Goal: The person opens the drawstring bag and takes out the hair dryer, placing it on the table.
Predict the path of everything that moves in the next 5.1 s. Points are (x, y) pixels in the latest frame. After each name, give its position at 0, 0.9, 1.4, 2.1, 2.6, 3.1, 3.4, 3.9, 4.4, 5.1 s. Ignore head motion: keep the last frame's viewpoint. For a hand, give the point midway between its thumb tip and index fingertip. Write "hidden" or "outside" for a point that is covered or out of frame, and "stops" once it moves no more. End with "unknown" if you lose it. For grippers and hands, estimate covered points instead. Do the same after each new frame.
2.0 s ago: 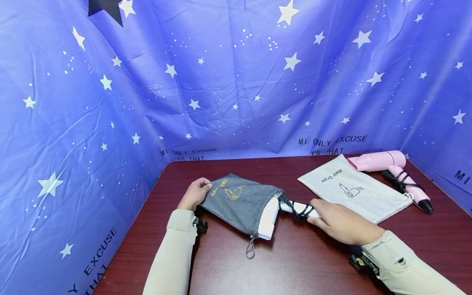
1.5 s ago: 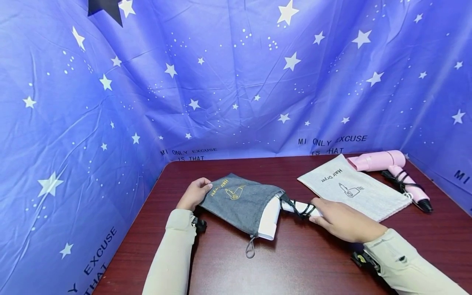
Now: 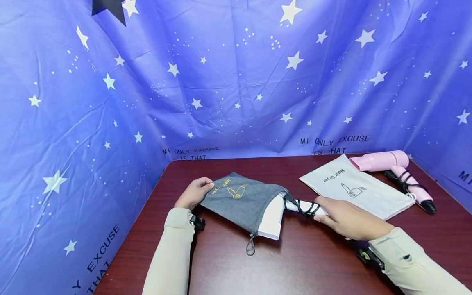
gray drawstring bag: (240, 202) (240, 207) (237, 207) (232, 207) (233, 206) stops
white hair dryer: (285, 203) (282, 206) (282, 206) (286, 203) (287, 202) (290, 193) (292, 190) (294, 185) (299, 179) (299, 173)
left hand: (220, 187) (225, 185) (219, 187) (211, 190) (214, 191) (212, 191) (213, 194) stops
right hand: (322, 216) (319, 217) (320, 216) (324, 215) (324, 214) (328, 210) (331, 208) (333, 204) (335, 200) (332, 194)

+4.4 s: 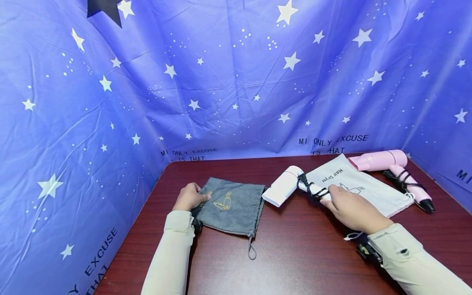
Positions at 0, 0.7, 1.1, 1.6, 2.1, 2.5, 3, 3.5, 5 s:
white hair dryer: (297, 179) (298, 173) (297, 171) (298, 167) (298, 165) (296, 163) (291, 162) stops
left hand: (210, 197) (210, 197) (210, 197) (210, 196) (210, 195) (210, 195) (210, 196) (211, 195) (231, 202)
right hand: (333, 200) (330, 194) (328, 191) (326, 188) (322, 184) (317, 181) (311, 182) (311, 182) (256, 210)

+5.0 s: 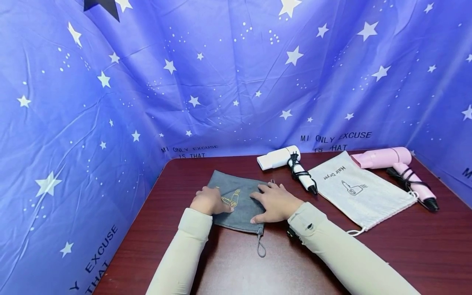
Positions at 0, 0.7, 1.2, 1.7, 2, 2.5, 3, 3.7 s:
gray drawstring bag: (238, 202) (243, 203) (249, 205) (257, 207) (260, 208) (264, 209) (270, 210) hidden
left hand: (231, 200) (236, 200) (244, 200) (251, 199) (254, 199) (259, 199) (266, 198) unknown
right hand: (257, 208) (260, 213) (265, 218) (269, 224) (271, 227) (272, 228) (275, 230) unknown

